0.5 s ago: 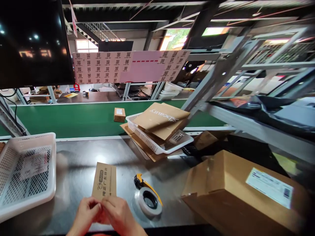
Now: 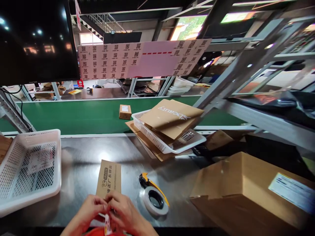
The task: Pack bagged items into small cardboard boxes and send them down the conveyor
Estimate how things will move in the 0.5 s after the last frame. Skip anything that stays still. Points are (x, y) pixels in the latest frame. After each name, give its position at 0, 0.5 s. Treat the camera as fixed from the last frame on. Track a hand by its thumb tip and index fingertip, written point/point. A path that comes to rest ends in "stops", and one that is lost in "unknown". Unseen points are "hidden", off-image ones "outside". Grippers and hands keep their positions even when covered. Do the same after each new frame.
shipping label: (107, 223) (109, 182)
left hand: (110, 207)/(107, 210) (83, 201)/(81, 204)
right hand: (110, 209)/(108, 210) (118, 174)/(118, 176)

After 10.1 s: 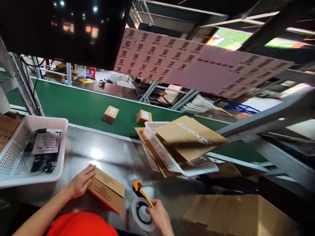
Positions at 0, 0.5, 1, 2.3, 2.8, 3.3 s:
small cardboard box with red sides: (106, 190) (104, 195) (103, 196) (94, 195) (94, 195) (104, 195)
yellow tape dispenser with clear tape: (135, 197) (107, 193) (102, 193) (98, 182) (94, 188) (117, 200)
left hand: (90, 179)/(97, 172) (89, 181)/(97, 171) (90, 181)/(96, 172) (82, 165)/(82, 172) (89, 168)/(90, 171) (98, 166)/(94, 175)

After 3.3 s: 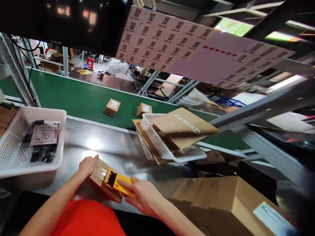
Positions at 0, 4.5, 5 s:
small cardboard box with red sides: (104, 180) hidden (100, 172)
yellow tape dispenser with clear tape: (120, 183) hidden (138, 178)
bagged black parts: hidden (43, 137) (37, 145)
left hand: (97, 155)/(94, 163) (45, 153)/(57, 131) (42, 144)/(49, 142)

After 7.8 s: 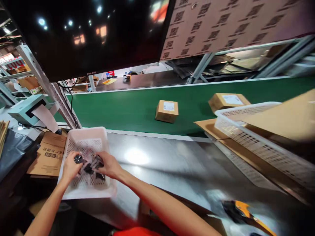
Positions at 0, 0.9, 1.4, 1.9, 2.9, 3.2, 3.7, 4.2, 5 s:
small cardboard box with red sides: (157, 213) (157, 213) (157, 213) (164, 215) (164, 209) (162, 213) (177, 223) (179, 227) (172, 230)
yellow tape dispenser with clear tape: (244, 220) (244, 220) (244, 220) (244, 220) (244, 220) (244, 220) outside outside outside
bunch of bagged black parts: (90, 164) (180, 223) (160, 216) (172, 220) hidden hidden hidden hidden hidden
small bagged black parts: hidden (99, 175) (97, 172) (102, 168) (178, 224) hidden hidden hidden hidden
left hand: (81, 163)/(83, 158) outside/(181, 212) (102, 174)/(93, 163) (108, 171)/(104, 166) (178, 234)/(168, 212) (151, 214)/(159, 204) (159, 217)/(167, 207) (157, 215)/(169, 209) (173, 212)/(183, 222)

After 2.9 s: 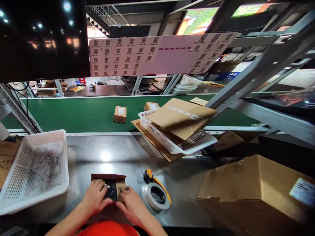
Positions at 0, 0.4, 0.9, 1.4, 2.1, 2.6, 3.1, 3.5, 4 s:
small cardboard box with red sides: (108, 188) (107, 192) (115, 195) (115, 197) (108, 199) (109, 201) (109, 201) (109, 200) (111, 199)
yellow tape dispenser with clear tape: (156, 191) (156, 191) (155, 194) (143, 190) (124, 197) (125, 196) (116, 193) (115, 192) (113, 192)
left hand: (110, 200)/(107, 187) (97, 194)/(102, 183) (101, 193)/(107, 184) (100, 192)/(108, 185) (107, 184)/(113, 189) (92, 177)/(94, 182) unknown
right hand: (118, 203)/(117, 200) (120, 197)/(120, 182) (162, 199)/(161, 192) (149, 198)/(144, 179) (132, 207)/(121, 194) (136, 209)/(121, 194) (124, 200)/(113, 189) (121, 199)/(113, 189) (122, 205)/(112, 191)

